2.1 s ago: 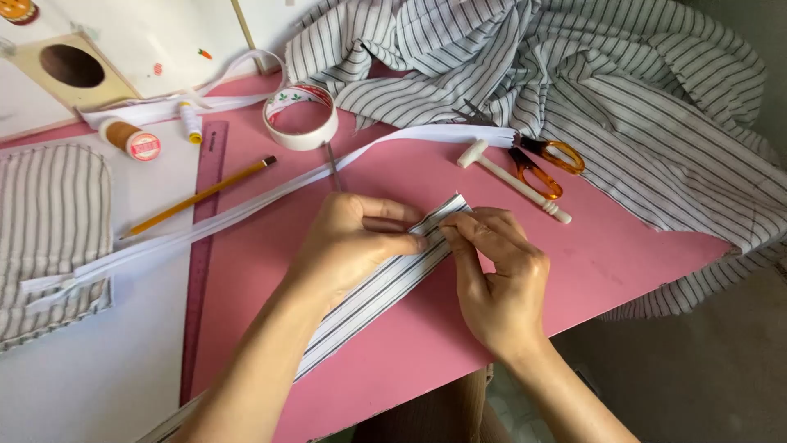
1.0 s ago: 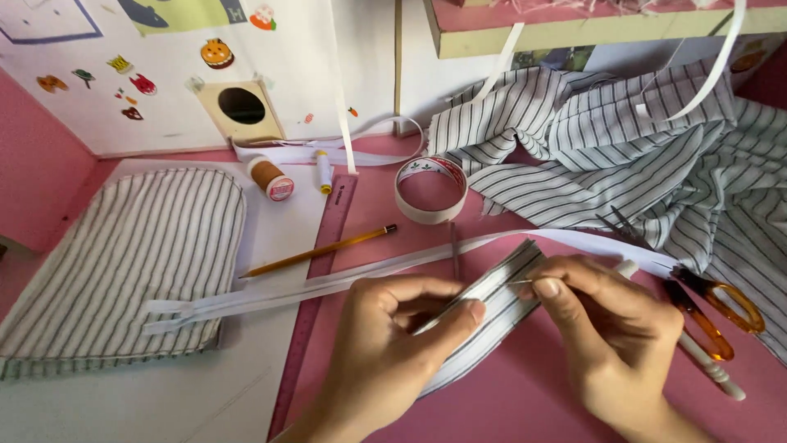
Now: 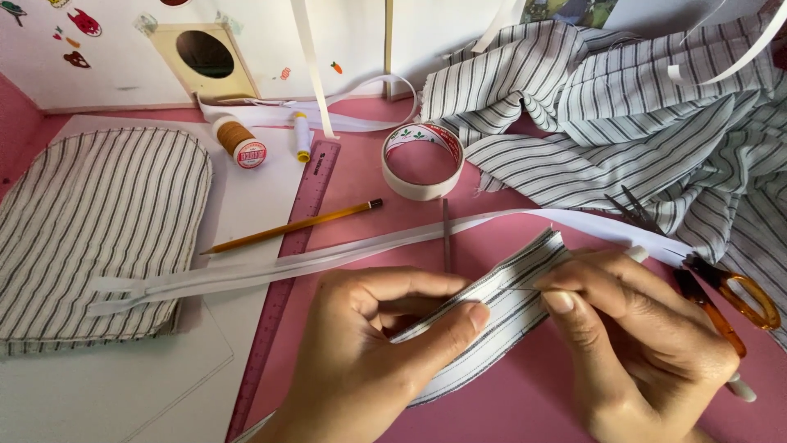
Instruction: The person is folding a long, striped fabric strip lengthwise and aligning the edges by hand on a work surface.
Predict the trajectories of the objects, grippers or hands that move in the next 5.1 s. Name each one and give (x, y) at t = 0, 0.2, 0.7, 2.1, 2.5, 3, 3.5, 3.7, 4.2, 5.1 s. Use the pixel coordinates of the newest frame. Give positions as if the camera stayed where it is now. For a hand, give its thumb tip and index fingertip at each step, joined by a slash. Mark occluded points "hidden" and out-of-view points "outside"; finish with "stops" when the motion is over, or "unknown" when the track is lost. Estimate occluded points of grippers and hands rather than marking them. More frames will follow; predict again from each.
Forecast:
long striped fabric strip: (486, 342) (486, 344) (460, 349) (469, 347) (469, 345) (466, 347) (465, 346) (465, 347) (460, 349) (448, 345)
thin sewing needle: (524, 289) (520, 289) hidden (510, 288) (508, 292) (503, 293) (504, 293) (504, 294) (492, 293) hidden
left hand: (485, 314)/(491, 298) (484, 312)/(490, 296) (474, 302)/(474, 285) (475, 301)/(482, 313) (472, 300)/(481, 315) (471, 301)/(483, 314) (472, 300)/(484, 313) (472, 302)/(482, 308) (470, 301)/(478, 294) (468, 294)/(468, 285)
right hand: (551, 286)/(546, 274) (549, 284)/(544, 277) (505, 290)/(491, 274) (536, 279)/(524, 288) (536, 286)/(526, 288) (528, 285)/(519, 287) (531, 286)/(520, 289) (529, 287)/(520, 289) (518, 296)/(508, 303) (501, 279)/(492, 286)

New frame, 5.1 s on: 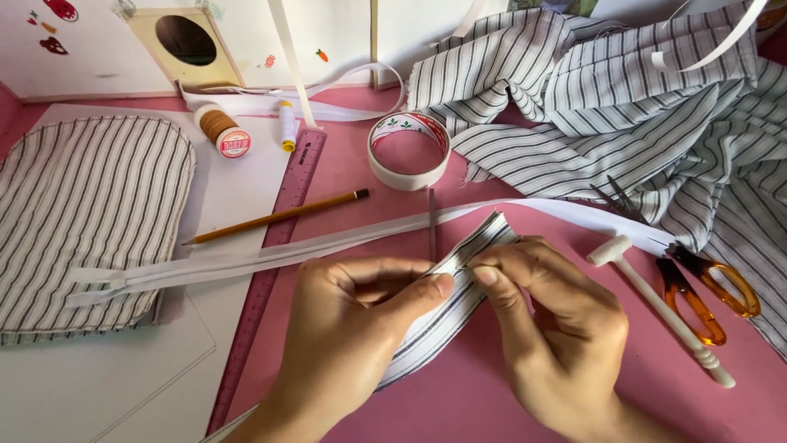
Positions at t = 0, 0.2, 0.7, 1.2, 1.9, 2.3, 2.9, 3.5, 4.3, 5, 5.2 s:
left hand: (449, 282)/(450, 273) (445, 280)/(446, 270) (450, 284)/(451, 273) (452, 290)/(450, 266) (457, 292)/(455, 270) (457, 289)/(456, 275) (455, 288)/(452, 272) (456, 288)/(452, 277) (447, 284)/(445, 271) (434, 273)/(437, 268) (435, 275)/(438, 269)
right hand: (481, 266)/(471, 273) (497, 261)/(478, 262) (496, 267)/(484, 266) (497, 270)/(489, 265) (496, 272)/(488, 267) (495, 270)/(487, 265) (493, 268)/(484, 265) (491, 272)/(483, 267) (468, 270)/(454, 261) (485, 260)/(467, 256) (485, 261)/(472, 257)

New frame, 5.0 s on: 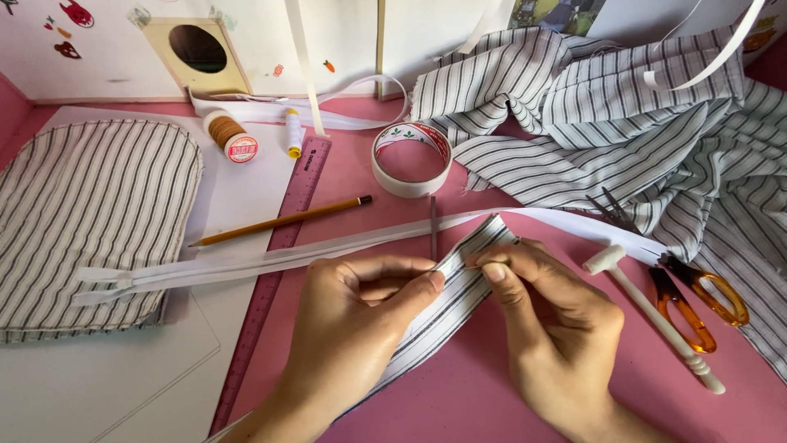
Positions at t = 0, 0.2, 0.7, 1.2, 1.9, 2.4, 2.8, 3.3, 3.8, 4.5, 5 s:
right hand: (492, 266)/(474, 262) (492, 267)/(479, 263) (490, 273)/(480, 272) (488, 274)/(482, 279) (468, 272)/(463, 263) (483, 272)/(471, 271) (510, 270)/(493, 264) (496, 276)/(479, 275) (492, 279)/(479, 275) (490, 280)/(477, 276) (497, 290)/(487, 285)

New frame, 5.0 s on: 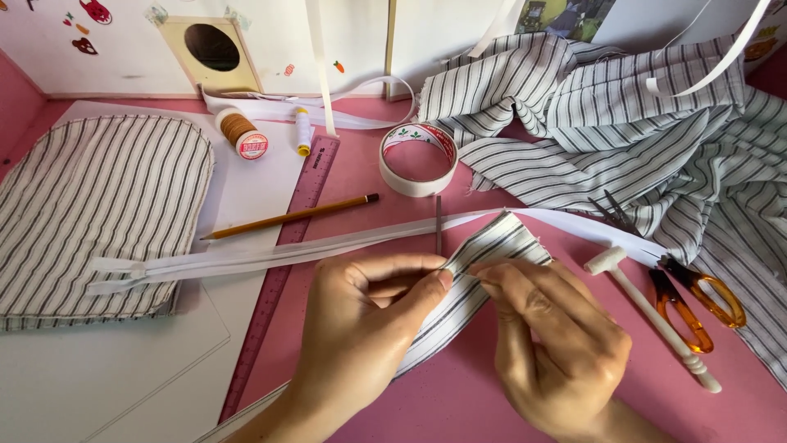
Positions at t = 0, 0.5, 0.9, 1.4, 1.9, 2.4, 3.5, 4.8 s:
right hand: (501, 283)/(492, 278) (488, 282)/(469, 277) (477, 279)/(460, 270) (483, 269)/(470, 270) (497, 270)/(484, 266) (490, 271)/(482, 274) (488, 278)/(480, 274) (469, 272)/(459, 261)

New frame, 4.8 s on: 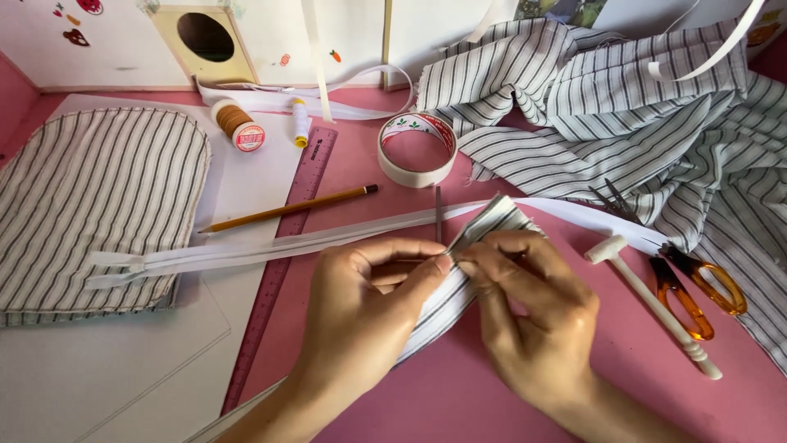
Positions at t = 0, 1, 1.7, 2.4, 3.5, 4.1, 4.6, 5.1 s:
left hand: (449, 262)/(452, 261) (449, 262)/(454, 264) (445, 263)/(452, 261) (447, 261)/(453, 262) (435, 272)/(453, 270) (438, 267)/(453, 286) (443, 269)/(456, 268) (442, 266)/(457, 267)
right hand: (469, 260)/(459, 250) (491, 261)/(474, 264) (492, 264)/(483, 266) (489, 265)/(481, 267) (488, 276)/(471, 276) (481, 270)/(471, 272) (487, 264)/(477, 260) (482, 266)/(476, 260)

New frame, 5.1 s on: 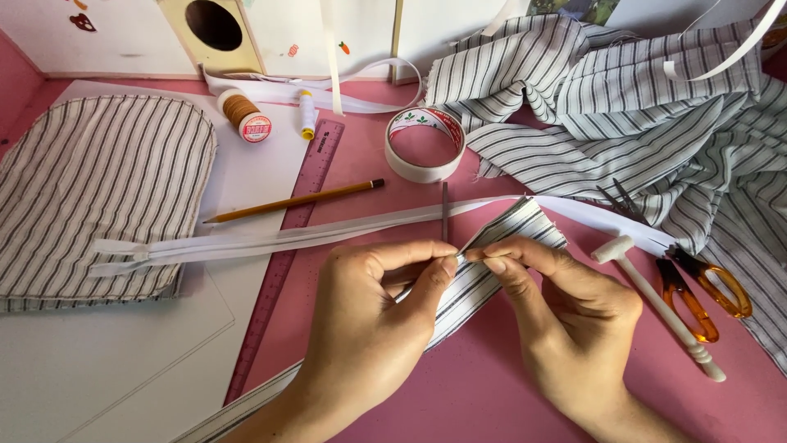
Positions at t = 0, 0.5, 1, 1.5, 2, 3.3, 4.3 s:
long striped fabric strip: (461, 298) (453, 306) (445, 299) (451, 298) (452, 298) (451, 299) (446, 299)
left hand: (452, 260)/(467, 262) (443, 272)/(462, 282) (450, 260)/(457, 246) stops
right hand: (493, 261)/(487, 254) (488, 271)/(468, 272) (483, 250)/(473, 248) (487, 249)/(479, 248) (488, 252)/(479, 250) (487, 257)/(479, 251) (481, 252)/(471, 251)

